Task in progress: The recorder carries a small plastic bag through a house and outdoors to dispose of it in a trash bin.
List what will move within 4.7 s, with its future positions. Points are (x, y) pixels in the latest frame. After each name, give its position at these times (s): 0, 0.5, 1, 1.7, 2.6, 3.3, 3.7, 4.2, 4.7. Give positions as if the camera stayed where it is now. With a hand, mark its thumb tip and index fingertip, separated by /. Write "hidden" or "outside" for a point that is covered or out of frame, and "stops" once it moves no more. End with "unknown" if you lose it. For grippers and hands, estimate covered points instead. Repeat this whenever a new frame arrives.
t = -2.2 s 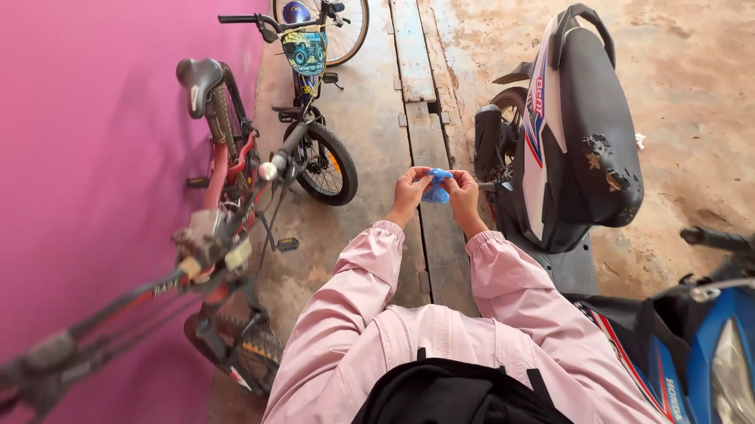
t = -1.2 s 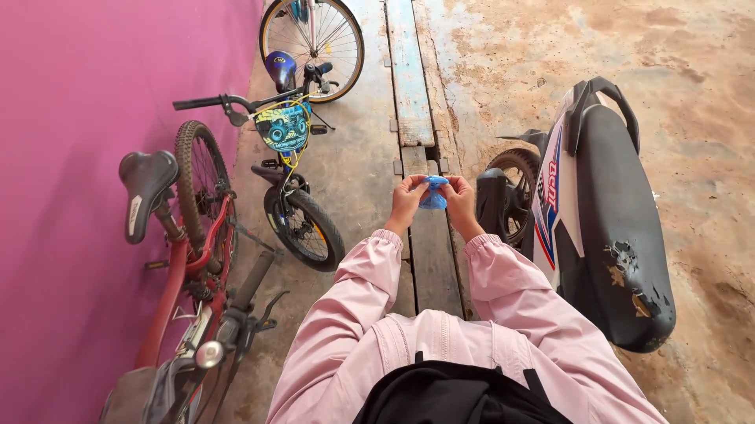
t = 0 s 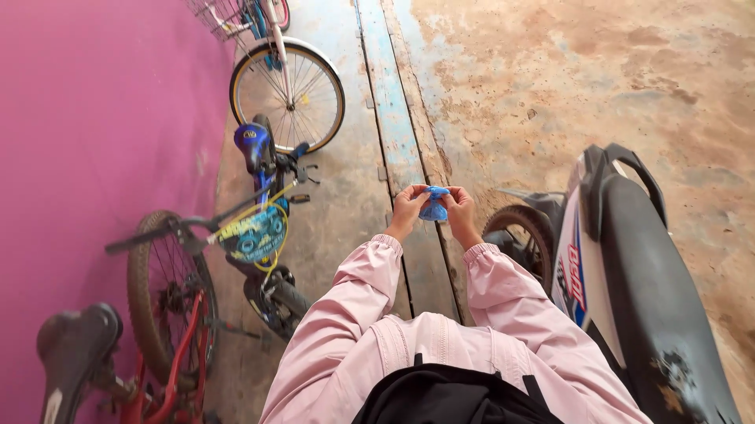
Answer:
small blue plastic bag: (434, 205) (415, 144) (420, 96) (484, 40) outside outside outside outside outside
left hand: (428, 191)/(430, 187) (408, 132)/(409, 131) (413, 85)/(414, 82) (480, 31)/(480, 30) outside outside outside outside outside
right hand: (444, 191)/(442, 190) (424, 132)/(422, 132) (426, 83)/(425, 83) (492, 30)/(491, 30) outside outside outside outside outside

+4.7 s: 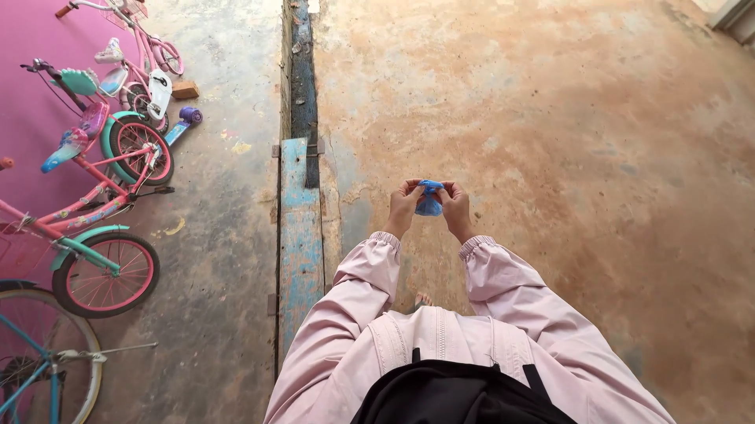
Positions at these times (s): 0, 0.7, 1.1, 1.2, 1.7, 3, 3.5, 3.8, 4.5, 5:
small blue plastic bag: (428, 199) (440, 106) (432, 51) (428, 38) (432, 7) outside outside outside outside outside
left hand: (422, 183)/(423, 181) (433, 95)/(434, 94) (428, 41)/(429, 41) (425, 28)/(426, 28) outside outside outside outside outside outside
right hand: (439, 183)/(437, 183) (447, 92)/(446, 93) (440, 39)/(438, 41) (437, 28)/(435, 28) outside outside outside outside outside outside

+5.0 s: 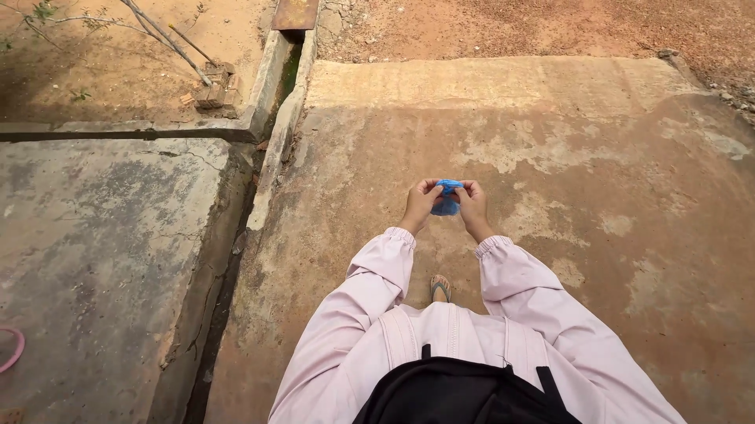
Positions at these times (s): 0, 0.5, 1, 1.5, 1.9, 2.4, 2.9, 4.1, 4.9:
small blue plastic bag: (446, 198) (431, 125) (416, 72) (432, 31) (444, 11) outside outside outside outside
left hand: (441, 185)/(442, 182) (425, 118)/(423, 116) (412, 60)/(411, 61) (432, 23)/(429, 26) (442, 3)/(439, 5) outside outside outside outside
right hand: (457, 184)/(456, 183) (437, 111)/(434, 111) (423, 62)/(422, 63) (441, 24)/(439, 25) (451, 1)/(450, 2) outside outside outside outside

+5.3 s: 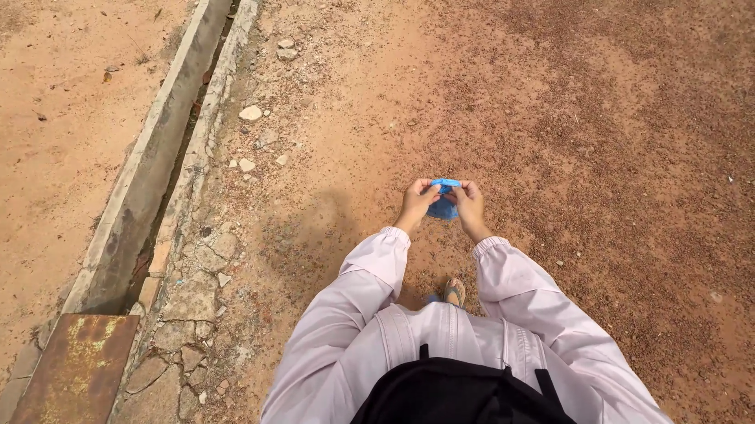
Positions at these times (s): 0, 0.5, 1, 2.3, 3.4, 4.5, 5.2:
small blue plastic bag: (444, 200) (472, 102) (476, 29) outside outside outside outside
left hand: (438, 185)/(436, 184) (466, 90)/(465, 90) (472, 19)/(471, 19) outside outside outside outside
right hand: (455, 183)/(453, 184) (481, 86)/(480, 87) (485, 17)/(482, 17) outside outside outside outside

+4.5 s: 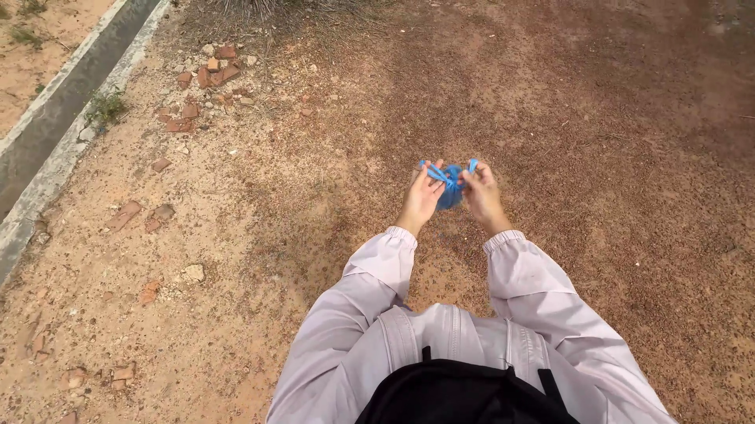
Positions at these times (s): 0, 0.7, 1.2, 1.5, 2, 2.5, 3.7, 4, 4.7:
small blue plastic bag: (448, 187) (456, 80) (471, 33) (475, 4) outside outside outside outside outside
left hand: (423, 166)/(428, 163) (461, 59)/(460, 54) (477, 19)/(474, 19) outside outside outside outside outside outside
right hand: (469, 166)/(470, 161) (463, 60)/(462, 59) (481, 2)/(490, 1) outside outside outside outside outside outside

